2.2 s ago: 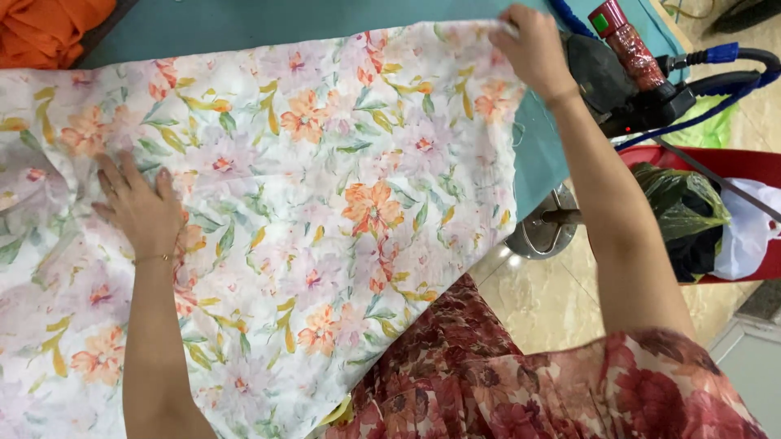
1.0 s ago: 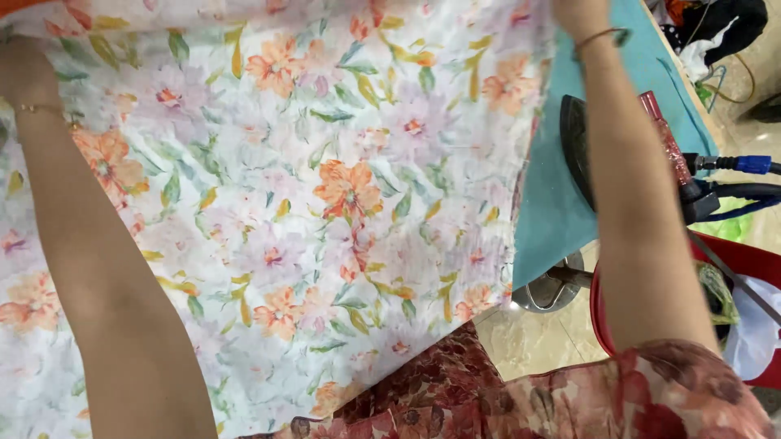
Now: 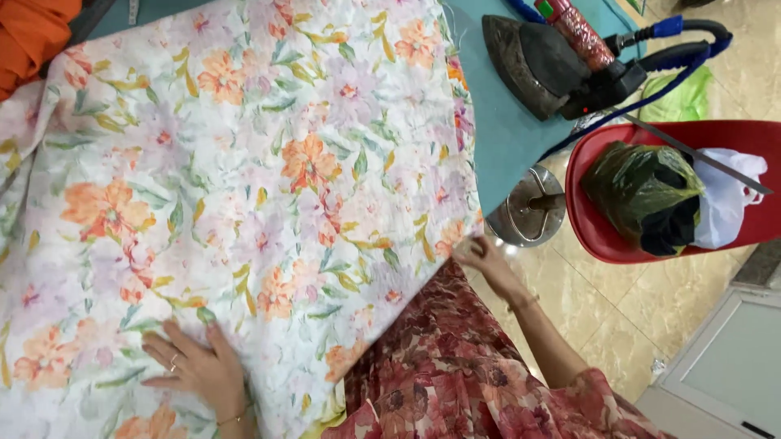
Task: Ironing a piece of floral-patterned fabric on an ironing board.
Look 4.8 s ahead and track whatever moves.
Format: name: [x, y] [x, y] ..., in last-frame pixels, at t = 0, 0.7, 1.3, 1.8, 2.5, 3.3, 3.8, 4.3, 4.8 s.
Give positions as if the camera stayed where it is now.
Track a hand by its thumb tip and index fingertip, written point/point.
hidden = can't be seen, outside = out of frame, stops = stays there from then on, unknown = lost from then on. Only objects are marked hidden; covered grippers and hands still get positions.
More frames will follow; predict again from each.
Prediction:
white floral fabric: [232, 201] [232, 221] [225, 237] [220, 227] [232, 189] [255, 188] [246, 187] [212, 208] [212, 208]
steam iron with red handle: [555, 61] [555, 61] [555, 61] [555, 61] [555, 61] [555, 61] [555, 61] [555, 61] [488, 26]
left hand: [212, 327]/[165, 324] [219, 323]/[176, 314] [403, 273]/[402, 276] [450, 245]/[447, 235] [454, 225]/[454, 211] [479, 199]/[476, 192] [497, 174]/[493, 176] [432, 173]/[416, 151] [422, 186]/[403, 159]
right hand: [457, 254]/[469, 232] [481, 252]/[480, 241] [466, 200]/[487, 184] [488, 178]/[487, 166] outside outside outside outside outside

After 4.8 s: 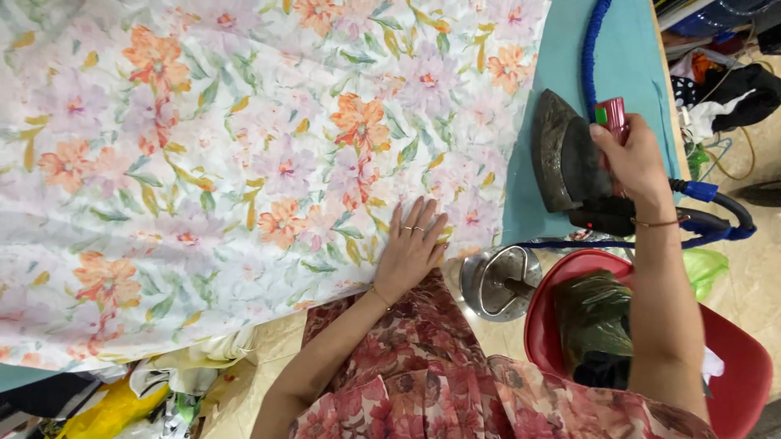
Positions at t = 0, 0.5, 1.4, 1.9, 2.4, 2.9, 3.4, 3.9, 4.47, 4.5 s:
steam iron with red handle: [583, 159] [470, 172] [466, 81] [460, 96] [440, 125] [420, 154] [361, 40] [393, 17] [390, 150] [386, 149]
left hand: [446, 245]/[442, 214] [432, 252]/[431, 233] [422, 256]/[422, 238] [477, 242]/[470, 208] [463, 259]/[463, 234] [343, 217]/[318, 195] [329, 223]/[300, 200] [286, 188]/[249, 166] [230, 132]/[195, 104] [228, 132]/[191, 103]
right hand: [593, 131]/[605, 131] [442, 156]/[462, 139] [442, 49]/[469, 33] [436, 66]/[466, 49] unknown

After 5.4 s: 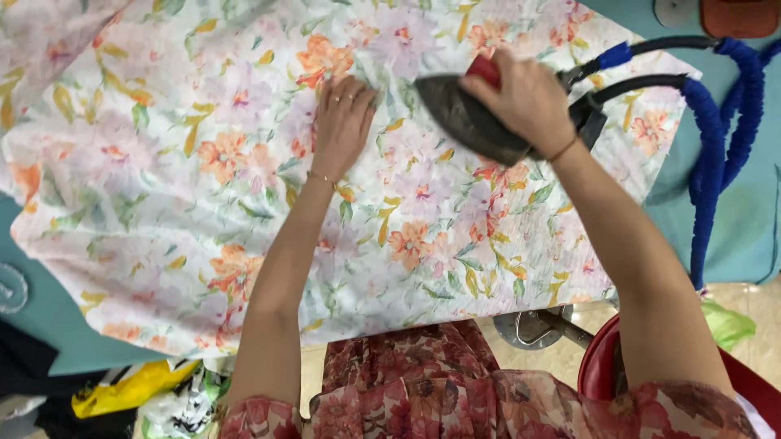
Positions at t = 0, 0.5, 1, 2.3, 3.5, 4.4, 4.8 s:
steam iron with red handle: [491, 112] [455, 112] [496, 63] [501, 75] [513, 148] [544, 167] [557, 175]
left hand: [367, 108]/[367, 91] [355, 88]/[336, 57] [427, 227]/[416, 188] [407, 218]/[394, 188] [480, 292]/[479, 259] [494, 316]/[504, 286] [494, 310]/[503, 294]
right hand: [464, 78]/[503, 68] [424, 71]/[462, 67] [486, 15]/[512, 16] [501, 44]/[529, 29] [524, 136]/[565, 127] unknown

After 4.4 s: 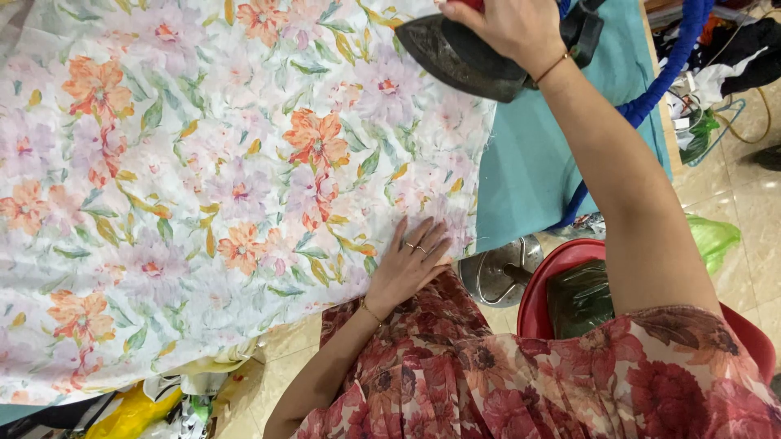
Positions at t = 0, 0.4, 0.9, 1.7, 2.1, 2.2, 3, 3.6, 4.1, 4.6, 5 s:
white floral fabric: [232, 171] [232, 171] [232, 171] [232, 171] [321, 224] [322, 228] [288, 198] [293, 192] [270, 198] [252, 202] [257, 214]
steam iron with red handle: [477, 110] [492, 114] [595, 45] [606, 45] stops
left hand: [446, 268]/[446, 237] [444, 262]/[447, 244] [450, 254]/[448, 239] [407, 301]/[391, 283] [288, 370]/[274, 382] [292, 366]/[283, 368] [161, 355]/[121, 392] [103, 285]/[117, 264] [92, 239]/[95, 242] [80, 288]/[78, 279] [131, 354]/[121, 344]

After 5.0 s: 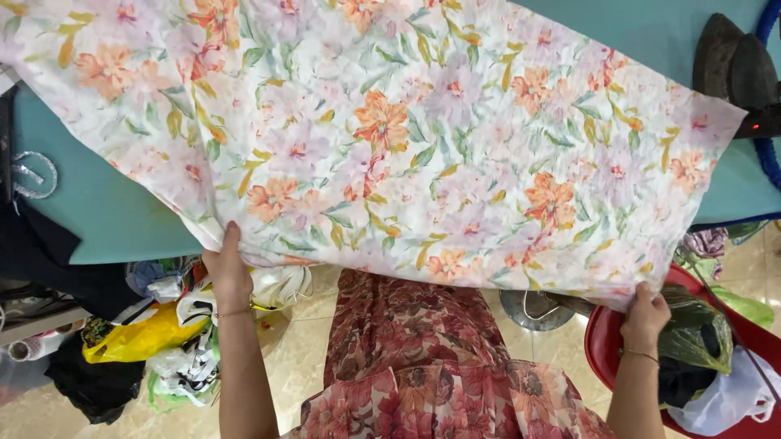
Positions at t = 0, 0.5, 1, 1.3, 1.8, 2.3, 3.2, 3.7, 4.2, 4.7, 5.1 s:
white floral fabric: [372, 140] [382, 114] [339, 130] [327, 130] [324, 110] stops
steam iron with red handle: [740, 73] [740, 73] [740, 73] [740, 73] [740, 73] [758, 114] [456, 213] [466, 94] [430, 176] [446, 102] [419, 127]
left hand: [234, 225]/[222, 213] [360, 204]/[344, 171] [405, 176]/[383, 140] [419, 184]/[403, 148] [419, 179]/[404, 141] [419, 177]/[389, 141] [340, 125]/[335, 88] [322, 46]/[318, 6] [316, 37]/outside [360, 131]/[343, 88] [339, 168]/[318, 131]
right hand: [643, 282]/[640, 281] [660, 232]/[687, 231] [669, 186]/[680, 198] [693, 208]/[712, 213] [747, 118]/outside outside [423, 207]/[443, 180] [431, 43]/[469, 52] [395, 150]/[428, 145] [413, 53]/[453, 60] [380, 80]/[418, 78]

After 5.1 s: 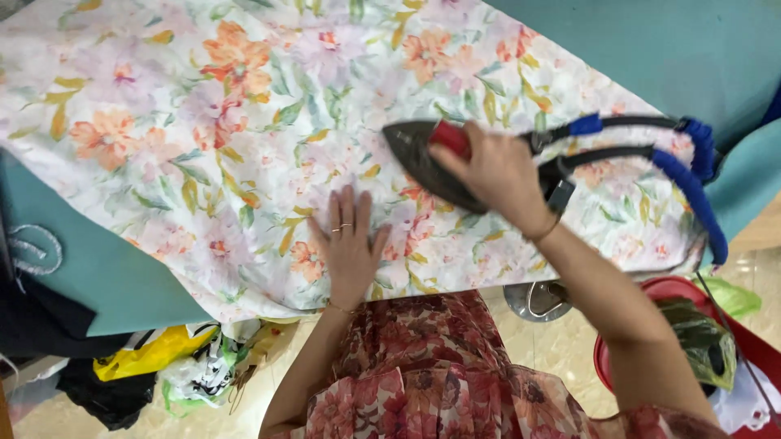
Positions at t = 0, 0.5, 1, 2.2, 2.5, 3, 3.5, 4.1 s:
steam iron with red handle: [454, 162] [389, 66] [381, 54] [446, 126] [464, 145] [544, 113] [560, 210] [652, 151]
left hand: [387, 226]/[365, 192] [324, 154]/[287, 126] [309, 137]/[274, 111] [368, 174]/[345, 146] [366, 177]/[343, 149] [363, 178]/[340, 149] [388, 184]/[360, 156] [473, 210]/[455, 174]
right hand: [432, 148]/[469, 140] [357, 31]/[401, 32] [354, 21]/[398, 22] unknown

